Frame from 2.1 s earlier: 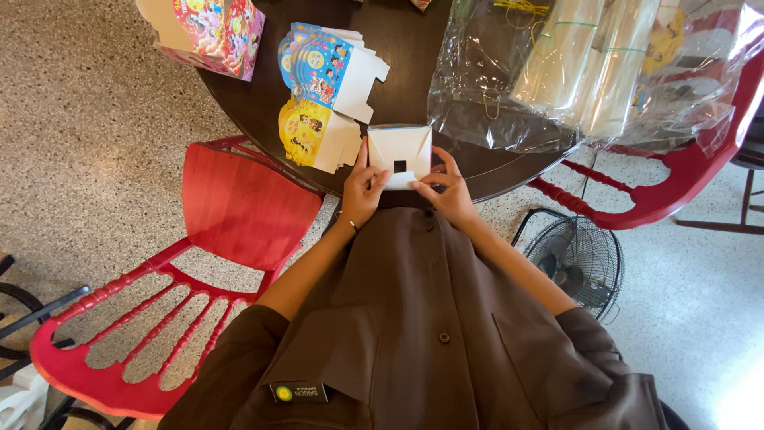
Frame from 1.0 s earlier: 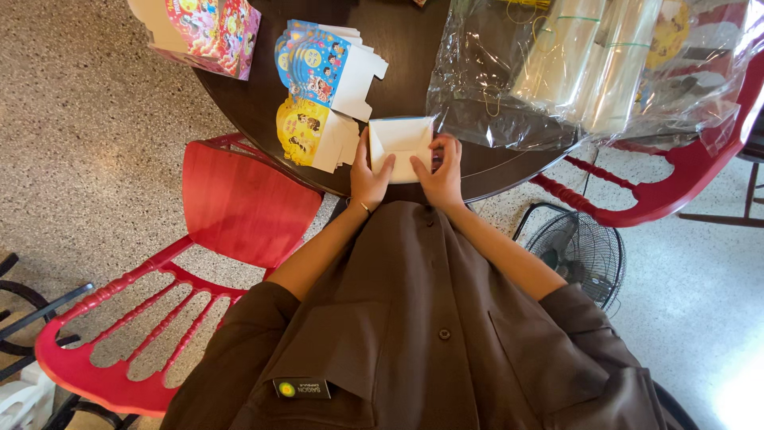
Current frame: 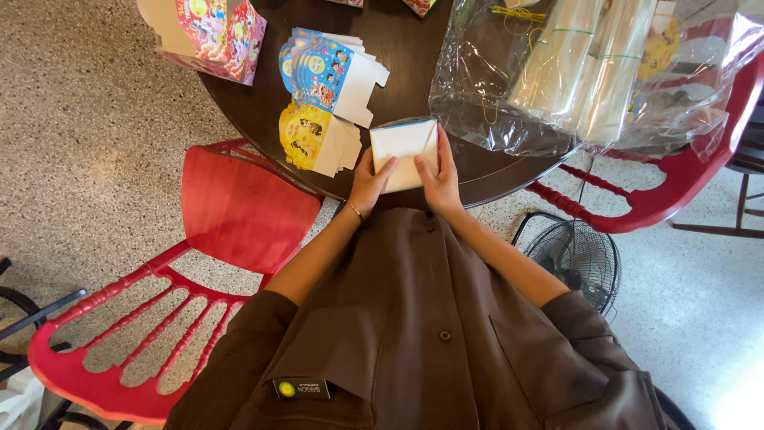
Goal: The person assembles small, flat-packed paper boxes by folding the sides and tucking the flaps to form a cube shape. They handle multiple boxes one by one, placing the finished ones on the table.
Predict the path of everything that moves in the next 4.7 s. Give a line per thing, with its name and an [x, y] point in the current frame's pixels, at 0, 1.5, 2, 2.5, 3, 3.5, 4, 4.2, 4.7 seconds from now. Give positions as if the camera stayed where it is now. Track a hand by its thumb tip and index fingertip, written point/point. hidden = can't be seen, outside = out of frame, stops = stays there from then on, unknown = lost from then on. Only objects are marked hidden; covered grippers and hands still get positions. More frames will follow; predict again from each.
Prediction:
pink and blue cartoon paper box: [403, 154] [406, 161] [397, 184] [402, 186] [402, 189] [402, 186] [415, 148] [497, 74] outside
left hand: [393, 160]/[387, 145] [379, 183]/[393, 169] [367, 162]/[365, 146] [378, 161]/[384, 156] [381, 166]/[381, 150] [377, 161]/[377, 147] [378, 120]/[380, 97] [384, 85]/[383, 62] [404, 86]/[406, 78]
right hand: [417, 158]/[438, 126] [424, 152]/[435, 121] [415, 163]/[418, 130] [434, 156]/[432, 132] [425, 164]/[421, 142] [425, 181]/[434, 146] [464, 143]/[455, 111] [531, 88]/[533, 61] outside

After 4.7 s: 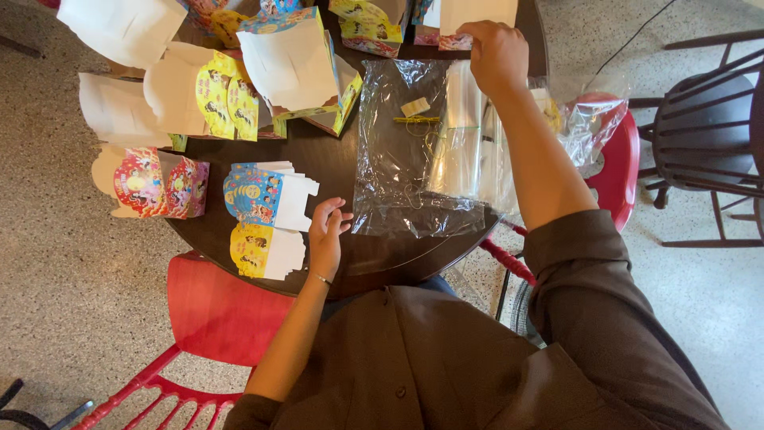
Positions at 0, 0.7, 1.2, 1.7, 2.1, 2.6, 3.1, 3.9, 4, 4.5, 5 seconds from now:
pink and blue cartoon paper box: [470, 21] outside [460, 9] [466, 14] [467, 9] [444, 2] [456, 41] [456, 41] [456, 41] hidden hidden
yellow, blue and red flat-packed paper box: [271, 227] [271, 227] [271, 227] [271, 227] [271, 227] [271, 227] [274, 207] [264, 217] [295, 226] [332, 245] [336, 298]
left hand: [336, 209]/[339, 198] [358, 210]/[364, 207] [358, 215]/[365, 213] [356, 224]/[362, 221] [355, 225]/[361, 221] [349, 227]/[356, 223] [286, 235]/[233, 213] [257, 259]/[235, 230] [283, 276]/[249, 241] [317, 285]/[304, 246] [290, 342]/[302, 305]
right hand: [478, 38]/[462, 32] [431, 33]/[437, 34] [465, 37]/[450, 34] [465, 42]/[460, 28] [480, 18]/[474, 10] [459, 5]/outside [330, 223]/[319, 210] [296, 275]/[301, 230] [282, 280]/[295, 224] [322, 271]/[325, 220] [377, 293]/[351, 279]

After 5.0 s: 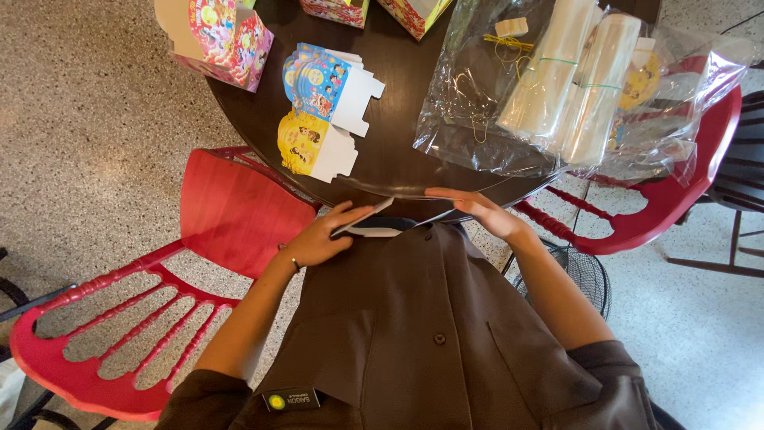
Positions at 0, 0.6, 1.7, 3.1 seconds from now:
yellow, blue and red flat-packed paper box: [394, 215] [403, 171] [413, 189] [414, 177]
left hand: [347, 244]/[371, 209] [359, 180]/[361, 175] [379, 194]/[396, 173] [377, 152]/[376, 134]
right hand: [456, 211]/[428, 193] [458, 181]/[457, 179] [432, 200]/[440, 179] [445, 154]/[448, 140]

